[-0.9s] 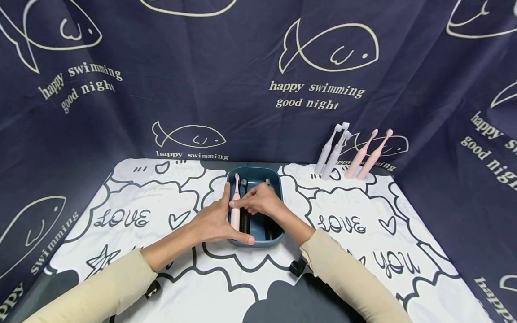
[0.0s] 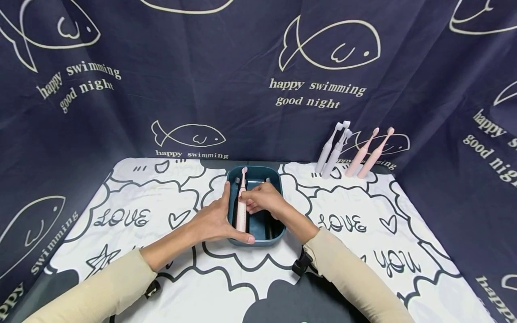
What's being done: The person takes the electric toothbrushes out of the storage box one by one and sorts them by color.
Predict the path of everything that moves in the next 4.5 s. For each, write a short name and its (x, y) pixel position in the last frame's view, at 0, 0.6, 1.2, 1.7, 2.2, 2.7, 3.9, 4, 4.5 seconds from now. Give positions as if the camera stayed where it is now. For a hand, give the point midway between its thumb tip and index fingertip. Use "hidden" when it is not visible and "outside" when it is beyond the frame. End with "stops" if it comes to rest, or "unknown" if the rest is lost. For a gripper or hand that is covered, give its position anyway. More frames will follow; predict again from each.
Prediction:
pink electric toothbrush: (242, 202) (243, 201) (244, 199) (246, 199) (253, 196) (260, 195) (277, 196) (279, 195) (292, 190)
right hand: (246, 201) (247, 199) (248, 197) (251, 196) (258, 192) (265, 191) (285, 190) (287, 189) (300, 185)

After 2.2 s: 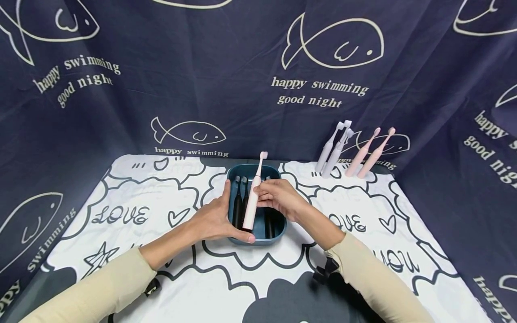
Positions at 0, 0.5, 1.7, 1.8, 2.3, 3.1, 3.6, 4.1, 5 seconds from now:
pink electric toothbrush: (254, 195) (261, 194) (278, 195) (280, 194) (293, 189) (310, 185) (322, 184) (335, 179) (351, 176)
right hand: (259, 191) (266, 190) (286, 190) (288, 189) (301, 184) (321, 181) (333, 180) (346, 176) (359, 172)

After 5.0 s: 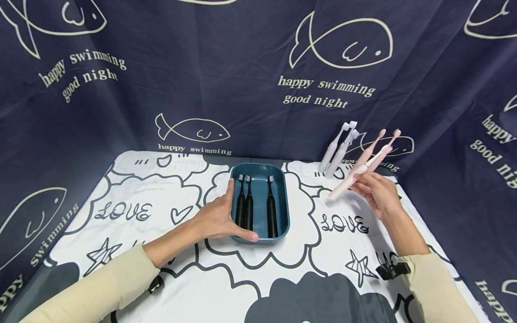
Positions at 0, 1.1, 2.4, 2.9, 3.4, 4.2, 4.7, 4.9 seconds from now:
pink electric toothbrush: (355, 177) (371, 171) (377, 165) stops
right hand: (363, 174) (378, 171) (384, 165) (383, 164) (382, 164) (376, 177) (365, 181) (361, 179)

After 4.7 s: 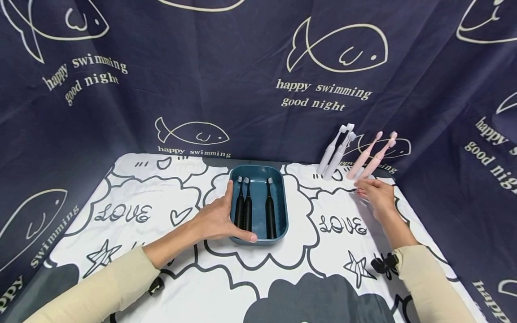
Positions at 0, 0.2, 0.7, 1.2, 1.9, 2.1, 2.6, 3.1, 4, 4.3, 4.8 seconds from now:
right hand: (362, 182) (359, 181) (345, 179) (333, 178) (319, 178) (314, 180) (302, 184) (292, 185) (276, 189) (274, 192) (272, 197)

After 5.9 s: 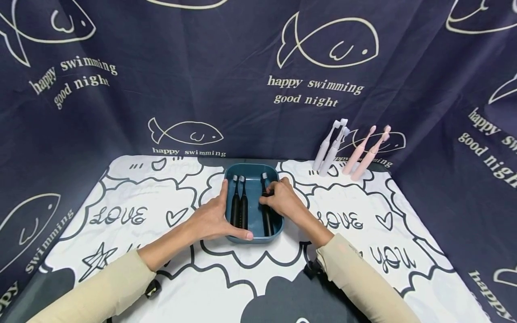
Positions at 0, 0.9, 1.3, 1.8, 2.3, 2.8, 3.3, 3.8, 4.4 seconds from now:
black electric toothbrush: (267, 207) (268, 202) (269, 201) (274, 193) (274, 188) (275, 187) (275, 182) (280, 174) (291, 167)
right hand: (268, 198) (271, 189) (272, 187) (279, 179) (279, 175) (279, 176) (281, 173) (287, 168) (298, 161)

